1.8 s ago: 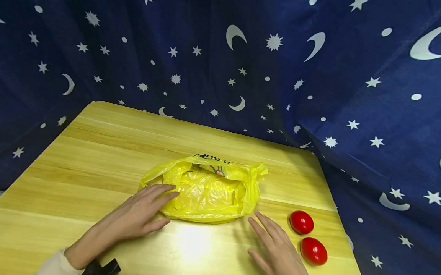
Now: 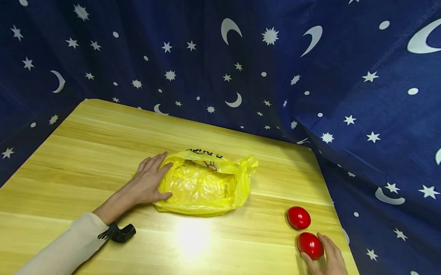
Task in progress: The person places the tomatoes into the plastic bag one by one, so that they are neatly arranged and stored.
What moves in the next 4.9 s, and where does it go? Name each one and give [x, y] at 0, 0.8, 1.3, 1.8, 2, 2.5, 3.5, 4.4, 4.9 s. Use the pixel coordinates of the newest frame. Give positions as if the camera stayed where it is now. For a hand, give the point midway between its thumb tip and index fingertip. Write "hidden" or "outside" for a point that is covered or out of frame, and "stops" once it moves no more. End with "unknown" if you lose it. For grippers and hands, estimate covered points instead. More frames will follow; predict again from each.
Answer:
red tomato: [310, 245] [300, 244] [287, 236] [275, 229] [269, 225] [260, 218] [244, 211] [219, 192] [204, 183]
right hand: [318, 248] [305, 245] [292, 237] [281, 230] [276, 226] [266, 219] [248, 213] [221, 195] [205, 185]

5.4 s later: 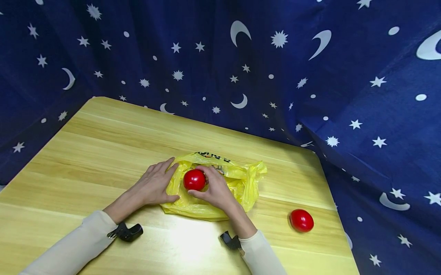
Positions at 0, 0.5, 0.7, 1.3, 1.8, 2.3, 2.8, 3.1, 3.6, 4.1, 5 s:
right hand: [195, 181] [193, 181] [193, 182] [225, 180] [283, 201] [308, 212] [311, 217] [308, 219] [307, 220] [307, 221] [303, 217]

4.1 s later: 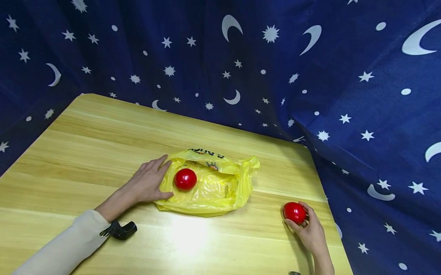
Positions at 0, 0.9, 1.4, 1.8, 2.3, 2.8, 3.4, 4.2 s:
red tomato: [295, 213] [291, 209] [276, 203] [260, 197] [239, 191] [219, 183] [212, 182] [211, 183]
right hand: [300, 214] [295, 210] [280, 204] [263, 200] [241, 194] [221, 186] [214, 183] [213, 185]

